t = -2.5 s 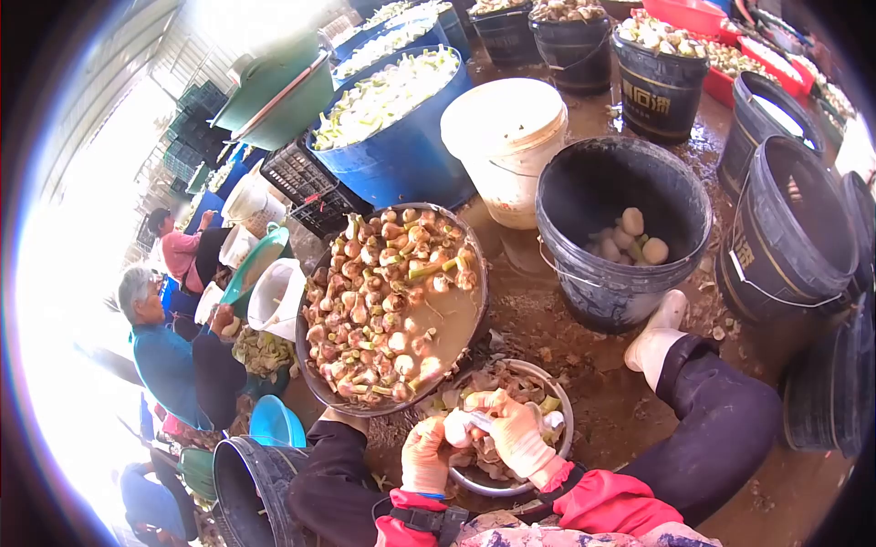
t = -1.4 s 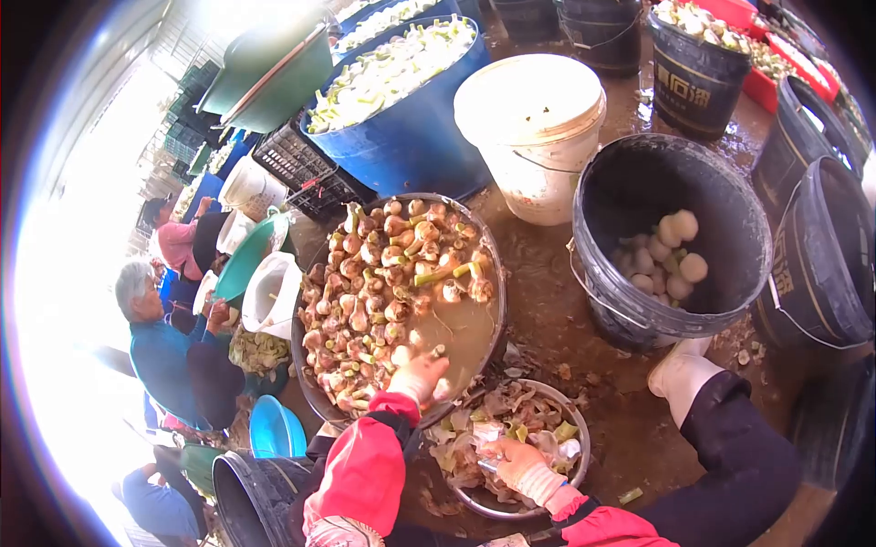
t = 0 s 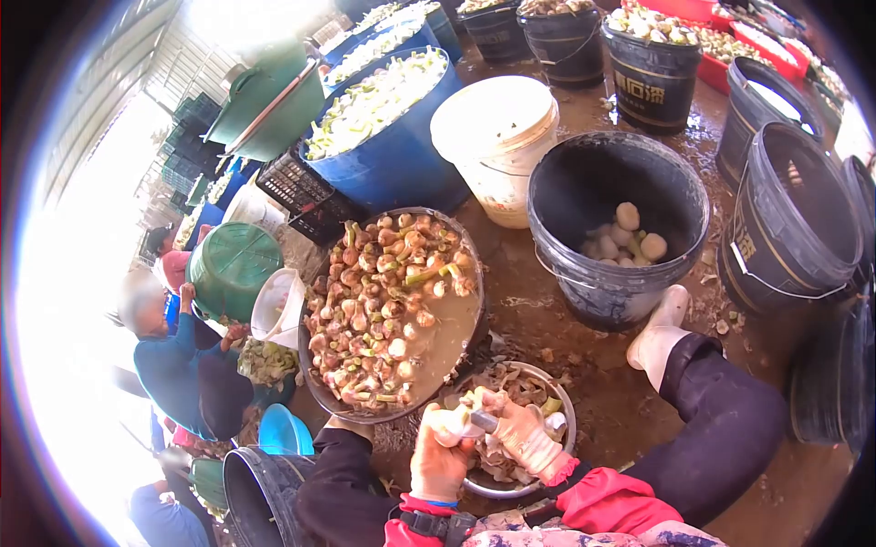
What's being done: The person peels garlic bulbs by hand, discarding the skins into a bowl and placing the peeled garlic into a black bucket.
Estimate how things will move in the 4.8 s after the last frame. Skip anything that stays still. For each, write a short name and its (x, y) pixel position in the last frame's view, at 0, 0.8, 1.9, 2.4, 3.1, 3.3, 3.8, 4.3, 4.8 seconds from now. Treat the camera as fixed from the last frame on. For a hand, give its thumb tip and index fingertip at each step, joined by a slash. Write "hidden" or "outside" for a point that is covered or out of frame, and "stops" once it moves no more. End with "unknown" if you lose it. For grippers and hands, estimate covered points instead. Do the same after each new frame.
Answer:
small peeling knife: (483, 421) (478, 433) (479, 444) (482, 418) (507, 399) (513, 398) (494, 425) (487, 423) (503, 404)
garlic bulb: (458, 421) (451, 420) (425, 395) hidden hidden hidden hidden hidden hidden
left hand: (415, 423)/(437, 407) (431, 415)/(438, 403) (400, 389)/(425, 391) (453, 312)/(433, 296) (472, 411)/(474, 419) (482, 424)/(490, 413) (495, 443)/(469, 410) (464, 428)/(460, 408) (455, 402)/(483, 407)
right hand: (478, 416)/(476, 396) (472, 433)/(467, 424) (493, 449)/(474, 435) (490, 425)/(469, 415) (502, 395)/(507, 382) (507, 392)/(499, 388) (489, 424)/(485, 399) (484, 418)/(481, 409) (499, 405)/(494, 389)

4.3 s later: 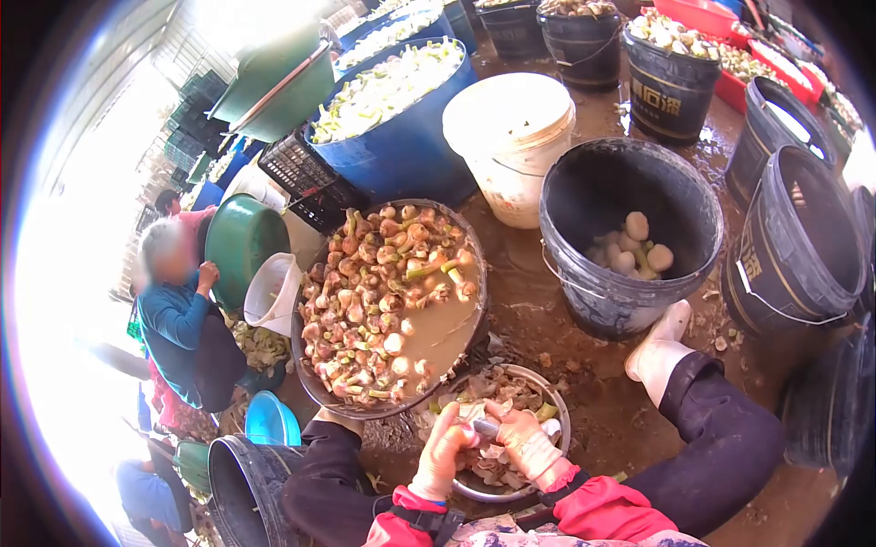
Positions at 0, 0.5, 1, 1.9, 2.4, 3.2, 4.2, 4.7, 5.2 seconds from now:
small peeling knife: (483, 428) (501, 410) (515, 405) (517, 403) (502, 416) (476, 437) (490, 435) (510, 403) (497, 420)
garlic bulb: (468, 421) (481, 415) (459, 429) (471, 441) (462, 430) (460, 429) (436, 434) (354, 414) (294, 405)
left hand: (461, 433)/(457, 411) (452, 405)/(480, 411) (431, 416)/(452, 412) (454, 452)/(461, 414) (464, 441)/(451, 416) (465, 450)/(455, 451) (440, 462)/(445, 447) (320, 447)/(339, 448) (388, 341)/(387, 340)
right hand: (481, 423)/(478, 413) (497, 411)/(493, 394) (505, 403)/(503, 393) (512, 396)/(511, 388) (477, 438)/(472, 409) (474, 435)/(465, 415) (479, 438)/(477, 402) (506, 400)/(503, 400) (495, 415)/(490, 411)

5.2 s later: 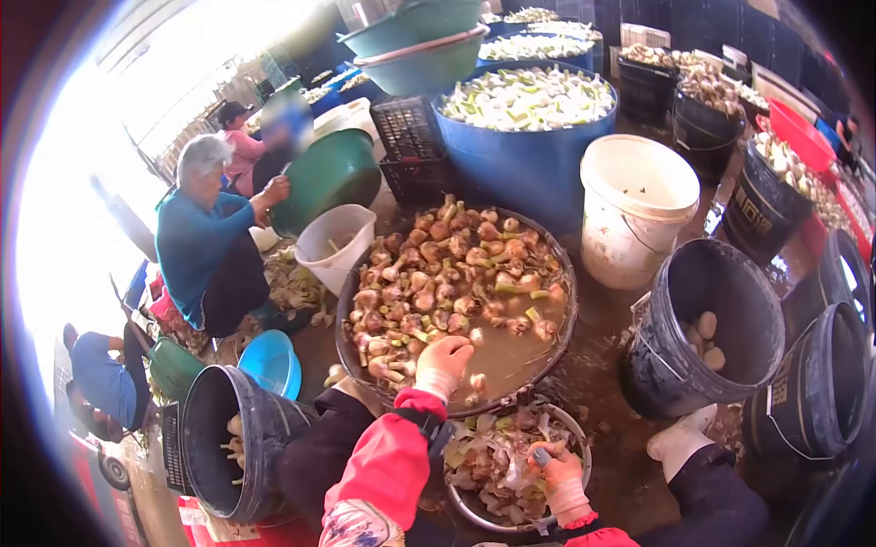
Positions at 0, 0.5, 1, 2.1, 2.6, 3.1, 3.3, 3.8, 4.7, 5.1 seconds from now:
small peeling knife: (541, 457) (542, 428) (509, 406) (503, 450) (516, 463) (512, 449) (490, 444) (513, 459) hidden hidden
garlic bulb: (337, 372) (337, 372) hidden (214, 351) hidden hidden hidden hidden hidden hidden
garlic bulb with green stalk: hidden hidden hidden hidden hidden (424, 382) (456, 437) (492, 471) (475, 444) (485, 481)
left hand: (470, 346)/(466, 344) (284, 303)/(281, 317) (299, 417)/(295, 419) (208, 368)/(206, 366) (386, 377)/(397, 371) (428, 381)/(434, 374) (464, 451)/(469, 426) (510, 487)/(492, 448) (492, 453)/(464, 429) (476, 457)/(492, 460)
right hand: (540, 452)/(537, 447) (539, 422)/(538, 422) (502, 404)/(505, 403) (511, 455)/(494, 440) (524, 465)/(512, 445) (514, 450)/(510, 432) (487, 441)/(493, 415) (511, 460)/(510, 433) (497, 463)/(492, 450) (529, 454)/(526, 444)

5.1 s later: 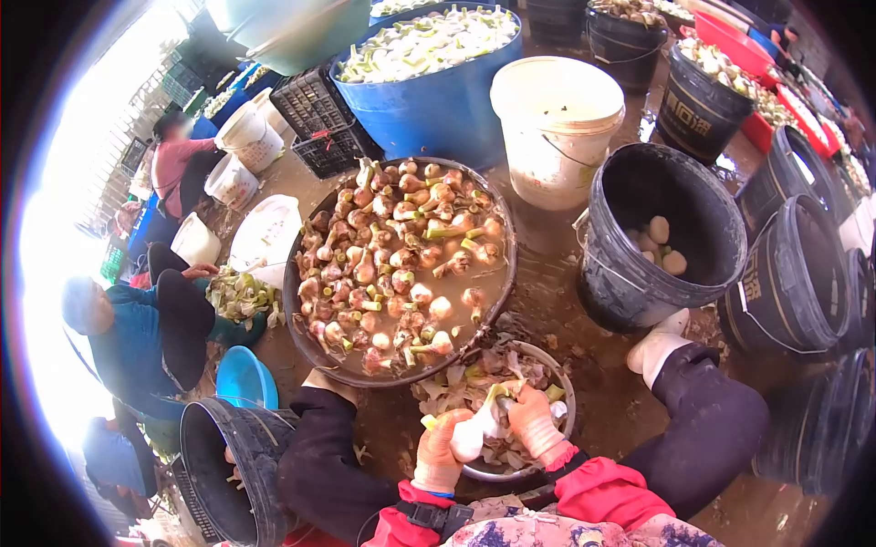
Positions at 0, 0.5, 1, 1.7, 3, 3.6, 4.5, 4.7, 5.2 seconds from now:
small peeling knife: hidden (502, 416) (500, 401) (504, 398) hidden hidden (482, 426) (495, 416) (524, 413)
garlic bulb with green stalk: (468, 438) (477, 435) (441, 401) hidden hidden hidden hidden hidden hidden
garlic bulb with green stalk: hidden hidden hidden hidden (474, 395) (466, 407) (454, 424) (473, 425) (429, 396)
left hand: (448, 418)/(467, 416) (463, 425)/(466, 406) (405, 390)/(425, 388) (452, 311)/(439, 293) (452, 399)/(467, 383) (424, 372)/(441, 374) (459, 413)/(441, 399) (467, 412)/(458, 403) (393, 385)/(428, 379)
right hand: (505, 398)/(500, 389) (499, 415)/(491, 400) (527, 415)/(509, 402) (506, 396)/(496, 380) (513, 397)/(501, 379) (496, 404)/(486, 384) (491, 423)/(480, 397) (496, 415)/(489, 388) (530, 410)/(515, 403)

